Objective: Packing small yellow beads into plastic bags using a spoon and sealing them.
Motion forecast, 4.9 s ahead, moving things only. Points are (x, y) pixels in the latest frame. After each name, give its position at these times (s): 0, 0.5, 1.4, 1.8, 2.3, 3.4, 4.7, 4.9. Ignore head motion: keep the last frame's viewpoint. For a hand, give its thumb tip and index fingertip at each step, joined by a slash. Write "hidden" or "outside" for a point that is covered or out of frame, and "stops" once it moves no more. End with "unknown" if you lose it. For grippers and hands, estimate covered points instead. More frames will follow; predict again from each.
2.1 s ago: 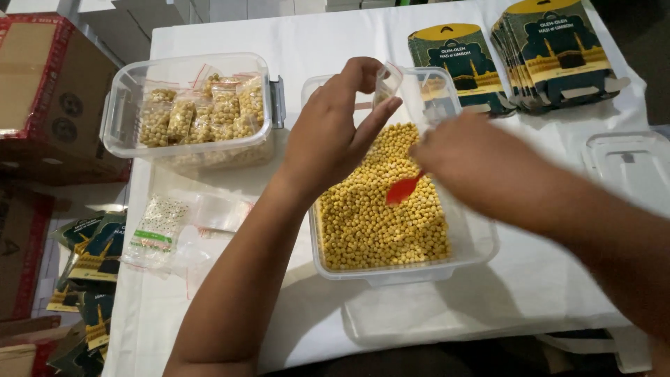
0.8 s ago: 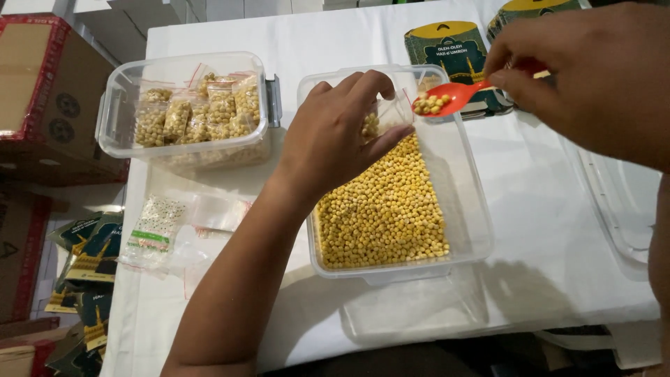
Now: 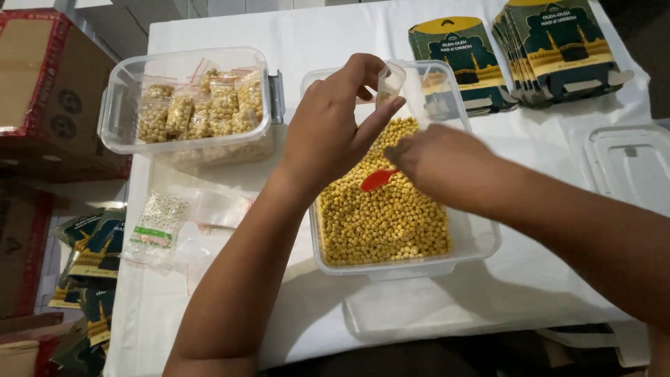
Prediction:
red plastic spoon: (381, 178) (378, 226) (455, 94) (462, 84) (454, 96) (433, 172) (373, 218) (373, 218)
small clear zip bag: (388, 87) (384, 85) (385, 114) (394, 111) (386, 117) (386, 101) (383, 101) (388, 103)
left hand: (402, 102)/(383, 80) (396, 97)/(375, 71) (414, 128)/(391, 94) (411, 121)/(394, 90) (417, 130)/(396, 97) (404, 115)/(383, 89) (378, 81)/(374, 85) (379, 83)/(376, 89)
right hand: (404, 168)/(398, 161) (402, 210)/(402, 220) (487, 80)/(493, 76) (499, 67)/(508, 71) (491, 72)/(498, 76) (466, 155)/(463, 165) (402, 79)/(403, 83) (406, 81)/(408, 85)

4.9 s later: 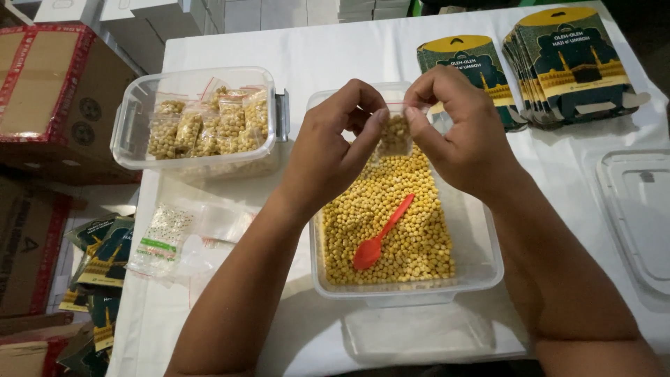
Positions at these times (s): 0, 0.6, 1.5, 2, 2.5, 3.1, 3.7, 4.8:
small clear zip bag: (394, 130) (396, 133) (294, 65) (250, 105) (245, 97) stops
small clear zip bag: (197, 260) (197, 260) hidden hidden hidden (209, 288) (259, 236) (413, 128)
left hand: (384, 113)/(381, 118) (388, 121)/(385, 123) (301, 62)/(263, 26) (255, 90)/(249, 118) (236, 251)/(217, 261) (200, 309)/(196, 298) (289, 228)/(277, 228) (420, 131)/(400, 144)
right hand: (412, 109)/(414, 113) (408, 117)/(410, 119) (397, 114)/(398, 98) (376, 144)/(375, 122) (373, 156)/(375, 131) (382, 167)/(382, 142) (378, 196)/(370, 163) (409, 143)/(420, 139)

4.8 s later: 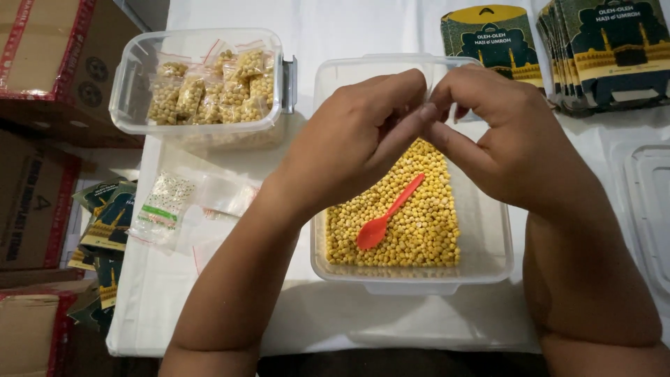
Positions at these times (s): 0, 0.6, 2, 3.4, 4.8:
red plastic spoon: (383, 221) (383, 221) (383, 221) (410, 202) (485, 121)
small clear zip bag: (427, 109) (426, 108) (415, 89) (408, 107) (413, 133)
left hand: (434, 112)/(411, 125) (428, 117)/(404, 124) (425, 109)/(416, 72) (420, 129)/(410, 92) (437, 157)/(430, 110)
right hand: (422, 125)/(434, 121) (432, 104)/(447, 116) (436, 165)/(427, 171) (438, 190)/(450, 201) (524, 106)/(542, 112)

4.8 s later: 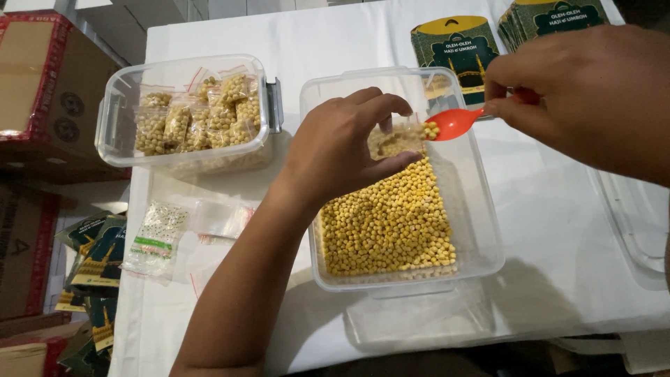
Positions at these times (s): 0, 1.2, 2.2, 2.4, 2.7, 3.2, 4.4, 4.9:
red plastic spoon: (461, 120) (389, 212) (458, 117) (461, 112) (458, 108) (392, 206) (475, 104) (461, 113)
small clear zip bag: (396, 138) (384, 94) (393, 136) (394, 136) (395, 136) (395, 114) (393, 129) (394, 132)
left hand: (421, 158)/(409, 115) (402, 110)/(382, 79) (415, 156)/(403, 117) (416, 157)/(402, 116) (416, 155)/(404, 116) (411, 131)/(398, 99) (416, 150)/(400, 114) (411, 154)/(403, 112)
right hand: (495, 104)/(511, 108) (416, 202)/(422, 210) (490, 108)/(513, 109) (496, 96)/(514, 105) (491, 90)/(528, 108) (431, 198)/(407, 194) (509, 93)/(518, 92) (494, 101)/(506, 101)

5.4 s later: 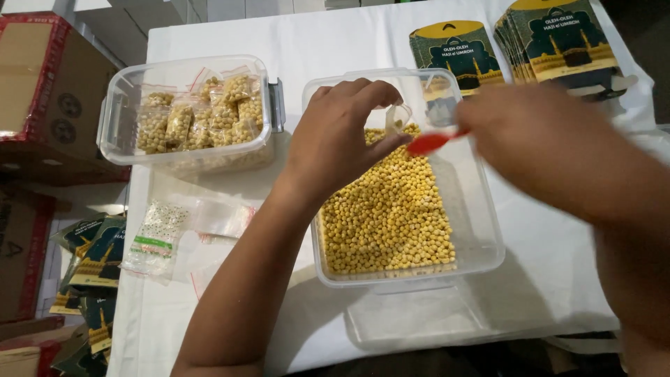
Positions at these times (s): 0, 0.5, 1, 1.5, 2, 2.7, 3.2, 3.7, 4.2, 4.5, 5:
red plastic spoon: (434, 141) (393, 237) (443, 156) (459, 112) (453, 112) (395, 217) (383, 223) (469, 116) (459, 117) stops
small clear zip bag: (395, 119) (397, 112) (388, 120) (393, 132) (393, 132) (393, 110) (383, 98) (391, 126) (395, 133) stops
left hand: (411, 141)/(398, 102) (417, 133)/(390, 102) (416, 132)/(399, 101) (418, 153)/(403, 114) (418, 152)/(403, 116) (409, 127)/(394, 97) (401, 100)/(389, 83) (417, 145)/(404, 111) (418, 157)/(408, 113) (419, 157)/(407, 114) (414, 153)/(405, 118)
right hand: (481, 136)/(464, 142) (412, 220)/(412, 231) (471, 146)/(471, 150) (490, 98)/(499, 96) (486, 96)/(500, 97) (420, 206)/(407, 200) (407, 210)/(407, 216) (500, 107)/(504, 110) (487, 107)/(503, 109) stops

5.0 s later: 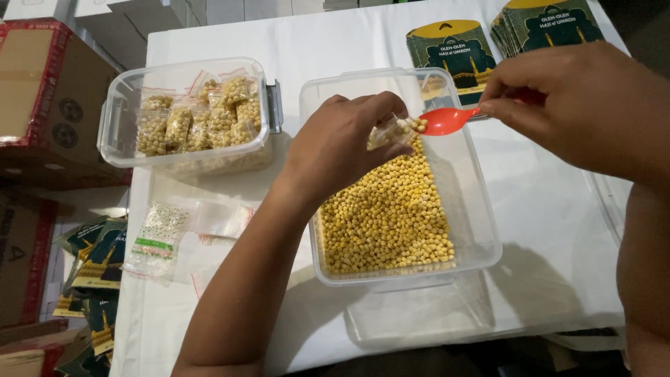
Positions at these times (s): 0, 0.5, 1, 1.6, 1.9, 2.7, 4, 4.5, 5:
red plastic spoon: (454, 119) (442, 115) (404, 208) (395, 225) stops
small clear zip bag: (390, 132) (392, 135) (384, 116) (390, 112) (393, 113) (398, 111) (153, 87) (144, 118) (144, 118)
left hand: (410, 154)/(400, 119) (415, 159)/(401, 120) (412, 124)/(378, 106) (389, 96)/(381, 93) (390, 97)/(381, 98) (397, 103)/(392, 100) (164, 81)/(139, 65) (182, 155)/(187, 140) (221, 274)/(209, 263)
right hand: (485, 108)/(498, 111) (475, 103)/(507, 121) (419, 200)/(416, 197) (416, 90)/(417, 93) (410, 91)/(410, 92) (405, 101)/(407, 100) (378, 120)/(379, 96) (376, 131)/(377, 104) (378, 133)/(379, 107)

